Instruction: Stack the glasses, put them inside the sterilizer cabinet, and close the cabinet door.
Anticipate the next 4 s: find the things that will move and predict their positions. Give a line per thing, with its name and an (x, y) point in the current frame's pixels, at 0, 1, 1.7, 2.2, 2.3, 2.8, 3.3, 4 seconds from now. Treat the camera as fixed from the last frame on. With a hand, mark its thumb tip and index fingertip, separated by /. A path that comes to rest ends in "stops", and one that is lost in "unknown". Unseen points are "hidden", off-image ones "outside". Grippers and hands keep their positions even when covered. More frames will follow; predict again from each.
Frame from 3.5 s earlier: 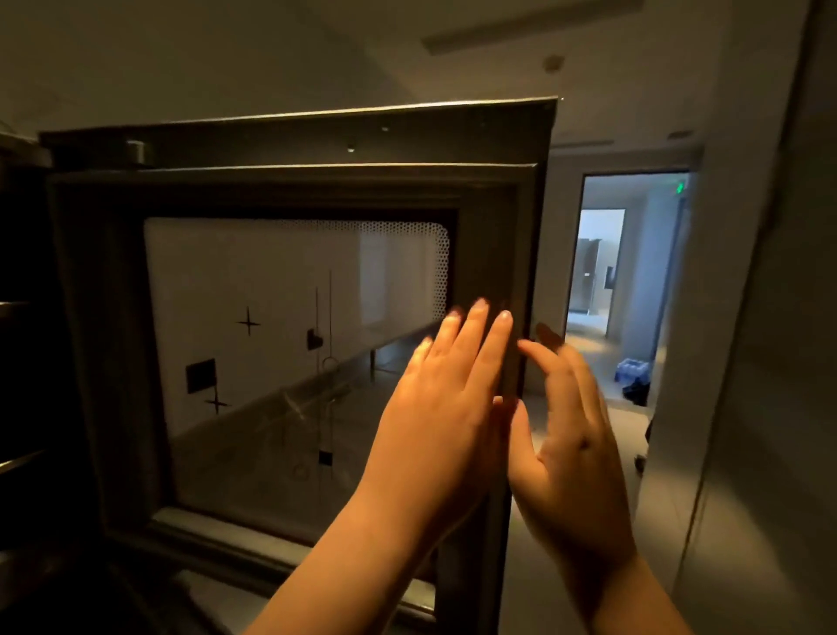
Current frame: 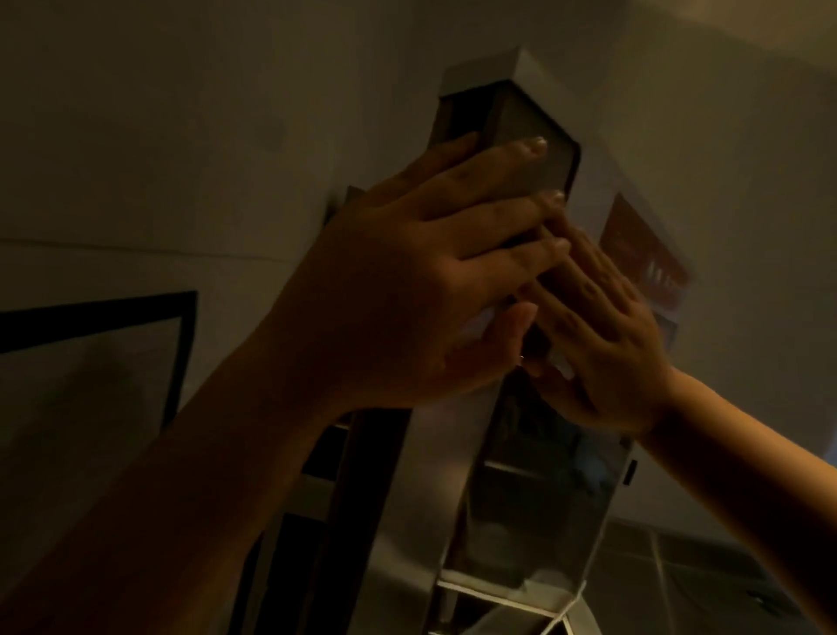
sterilizer glass door with red control panel: (549, 354) (478, 380) (450, 460) stops
sterilizer glass door with silver recessed handle: hidden (562, 579) (562, 579) (562, 579) outside outside outside outside
left hand: (531, 279)/(548, 222) (412, 369)/(427, 322) (427, 465)/(432, 413) outside outside outside outside outside/(388, 622)
right hand: (517, 340)/(523, 247) (450, 392)/(437, 343) (492, 539)/(486, 476) outside outside outside outside outside/(417, 597)

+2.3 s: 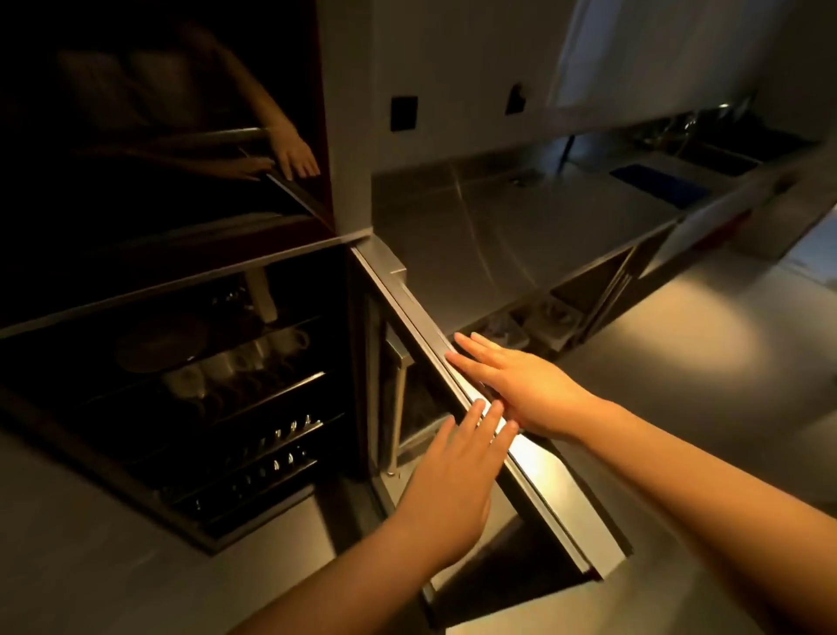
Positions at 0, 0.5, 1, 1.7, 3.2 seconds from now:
sterilizer glass door with silver recessed handle: (471, 465) (453, 490) (336, 493) (245, 431) (236, 378)
left hand: (493, 470)/(513, 407) (461, 474)/(490, 421) (350, 438)/(356, 446) (215, 405)/(170, 363) (173, 366)/(126, 321)
right hand: (484, 391)/(444, 345) (456, 407)/(422, 351) (375, 415)/(325, 365) (238, 378)/(190, 326) (208, 367)/(168, 310)

